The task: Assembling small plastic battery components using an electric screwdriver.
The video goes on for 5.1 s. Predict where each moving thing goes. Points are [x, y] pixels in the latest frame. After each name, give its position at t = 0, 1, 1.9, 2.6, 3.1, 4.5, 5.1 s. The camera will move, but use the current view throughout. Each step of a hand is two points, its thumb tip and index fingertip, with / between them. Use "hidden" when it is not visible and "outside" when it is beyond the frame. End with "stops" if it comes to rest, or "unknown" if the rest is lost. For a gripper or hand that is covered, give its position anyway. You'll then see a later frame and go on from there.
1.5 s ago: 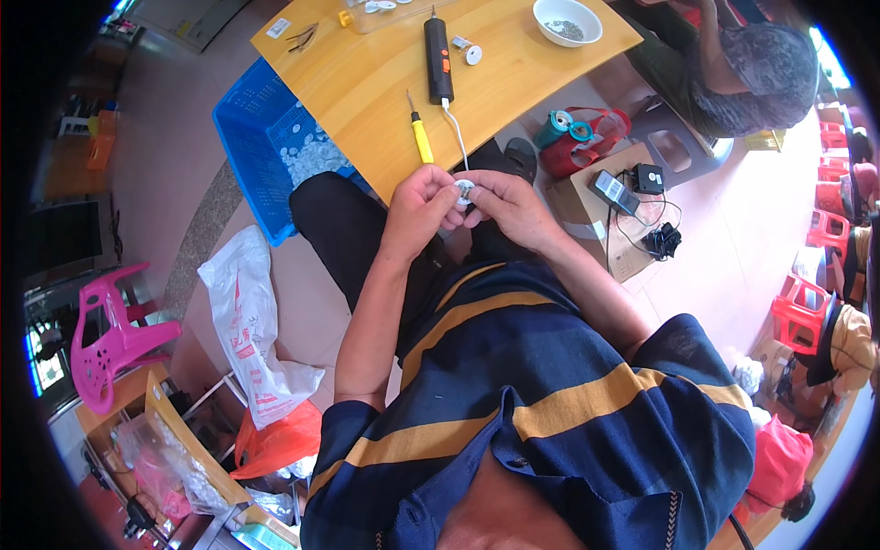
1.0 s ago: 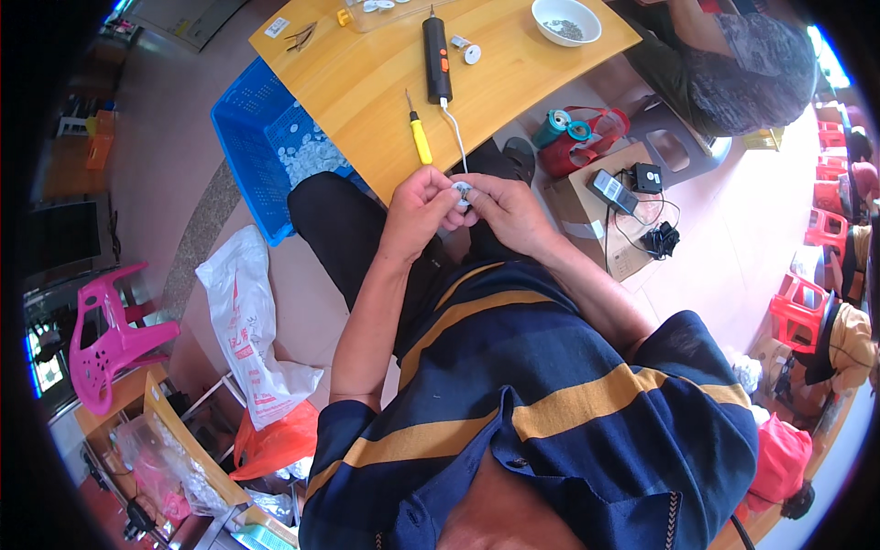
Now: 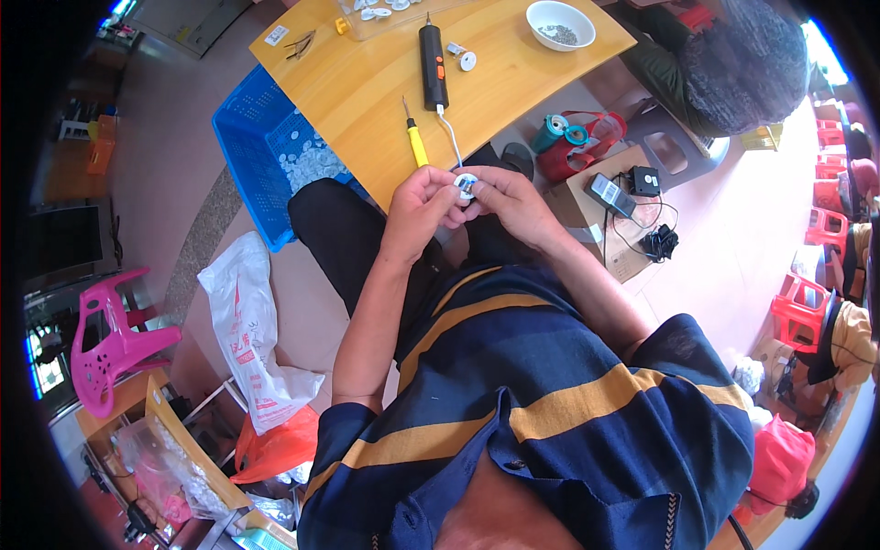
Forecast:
black electric screwdriver: [433, 67] [433, 67] [433, 67] [433, 67] [433, 67] [434, 51] [482, 48]
round white plastic component: [465, 187] [496, 169] [507, 163] [511, 161] [524, 153] [576, 3] [573, 4]
left hand: [455, 186]/[456, 185] [442, 189]/[446, 184] [421, 173]/[425, 169] [420, 174]/[425, 171] [423, 175]/[428, 171] [459, 82]/[422, 45] [495, 71]/[461, 42]
right hand: [473, 185]/[453, 177] [488, 169]/[480, 159] [502, 177]/[494, 148] [505, 161]/[497, 148] [518, 150]/[514, 138] outside [545, 103]/[538, 94]

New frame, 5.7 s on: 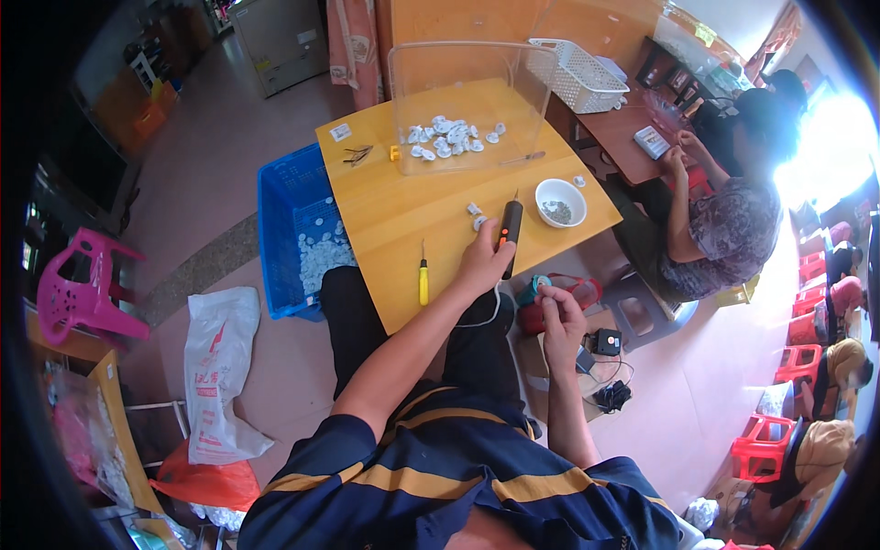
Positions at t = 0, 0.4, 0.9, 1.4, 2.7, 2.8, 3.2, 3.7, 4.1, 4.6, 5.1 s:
black electric screwdriver: [509, 236] [411, 263] [367, 280] [386, 284] [375, 302] [381, 297] [401, 278] [412, 275] [411, 274] [406, 262] [400, 256]
handful of white plastic components: hidden hidden hidden hidden hidden hidden [487, 142] [466, 142] [466, 181] [459, 199] [442, 205]
left hand: [511, 244]/[495, 222] [421, 280]/[419, 258] [378, 293]/[375, 276] [396, 296]/[393, 278] [384, 313]/[380, 288] [391, 313]/[386, 285] [411, 296]/[407, 272] [422, 294]/[415, 271] [422, 290]/[415, 269] [419, 278]/[412, 259] [414, 276]/[407, 262]
right hand: [546, 297]/[542, 289] [457, 261]/[461, 250] [433, 236]/[440, 231] [427, 197]/[437, 192] [453, 141]/[453, 132] [475, 131]/[478, 121] [488, 135]/[492, 133] [463, 139]/[469, 129] [468, 184]/[471, 176] [471, 189]/[469, 185] [450, 207]/[452, 187]

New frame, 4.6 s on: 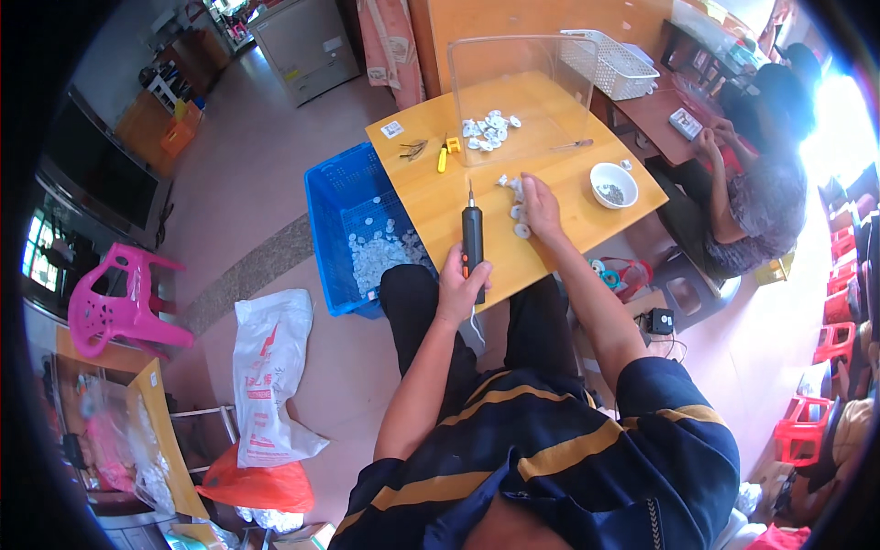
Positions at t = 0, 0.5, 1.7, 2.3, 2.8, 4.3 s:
right hand: [528, 178]/[523, 176] [510, 196]/[508, 178] [606, 193]/[609, 191] [606, 185]/[607, 184] [606, 178]/[609, 178] [605, 177]/[608, 177]

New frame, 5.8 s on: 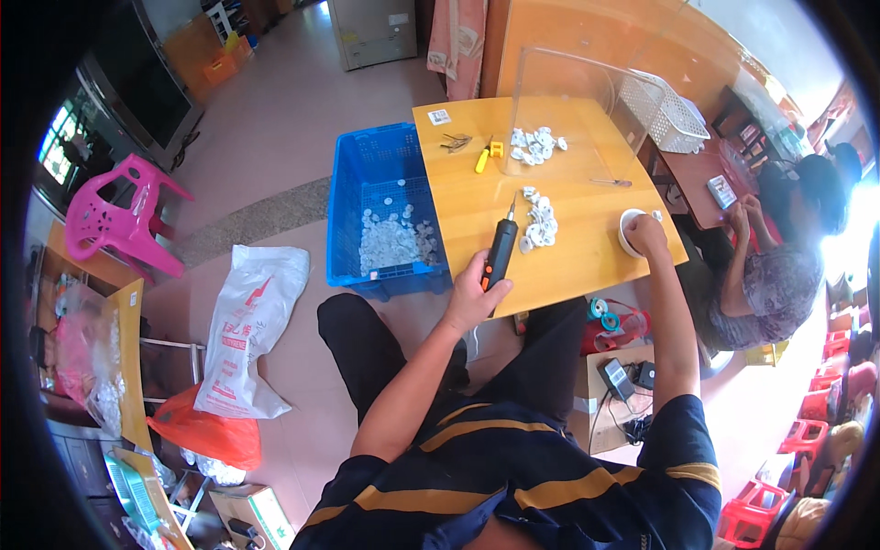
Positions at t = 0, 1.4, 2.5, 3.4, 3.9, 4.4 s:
black electric screwdriver: [499, 257] [505, 266] [504, 274] [498, 271] [500, 272] [511, 281]
round white plastic component: hidden hidden hidden [533, 232] [543, 236] [556, 232]
left hand: [509, 282]/[497, 257] [506, 279]/[503, 265] [508, 275]/[511, 266] [503, 270]/[505, 258] [503, 272]/[506, 262] [512, 286]/[515, 272]
right hand: [630, 228]/[632, 231] [571, 195]/[570, 194] [545, 212]/[543, 204] [537, 237]/[536, 227] [538, 240]/[538, 234] [551, 234]/[552, 223]

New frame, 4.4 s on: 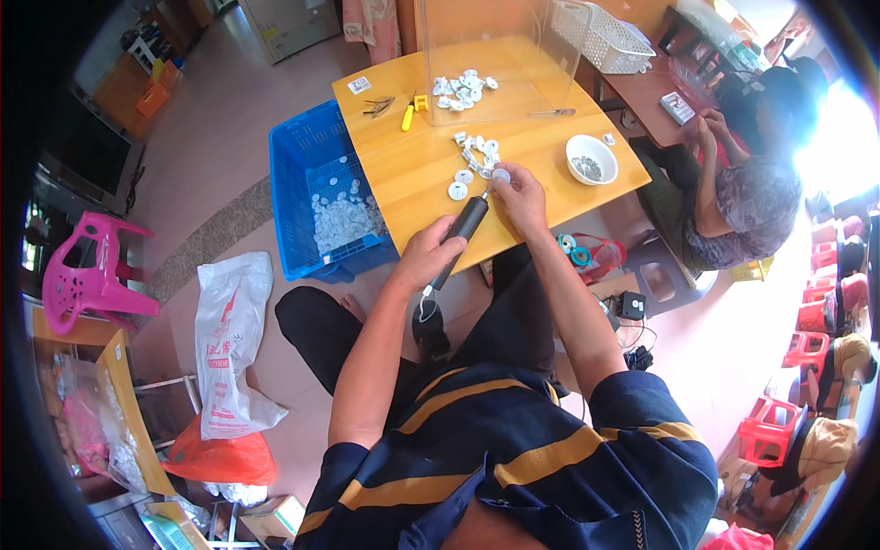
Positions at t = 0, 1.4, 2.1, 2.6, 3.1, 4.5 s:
round white plastic component: [500, 176] [500, 179] [496, 181] [497, 182] [497, 183] [553, 187]
right hand: [495, 179]/[495, 168] [494, 180]/[494, 172] [492, 184]/[491, 175] [491, 184]/[490, 175] [491, 183]/[489, 175] [565, 163]/[565, 157]

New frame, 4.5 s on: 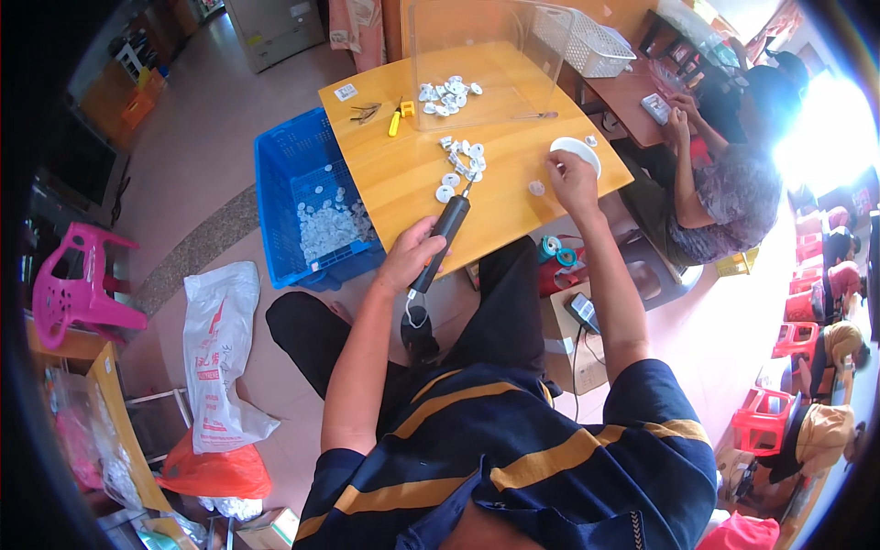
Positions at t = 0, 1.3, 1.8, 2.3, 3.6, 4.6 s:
black electric screwdriver: [441, 238] [403, 225] [412, 224] [423, 228] [458, 240] [452, 245]
handful of white plastic components: [465, 158] [464, 148] [492, 153] stops
left hand: [443, 239]/[450, 228] [400, 224]/[407, 205] [412, 222]/[414, 207] [426, 229]/[423, 209] [463, 248]/[461, 227] [456, 248]/[459, 231]
right hand: [548, 164]/[548, 159] [443, 176]/[441, 161] [536, 140]/[537, 129] [560, 162]/[562, 160] [499, 174]/[498, 171] [496, 185]/[497, 179]

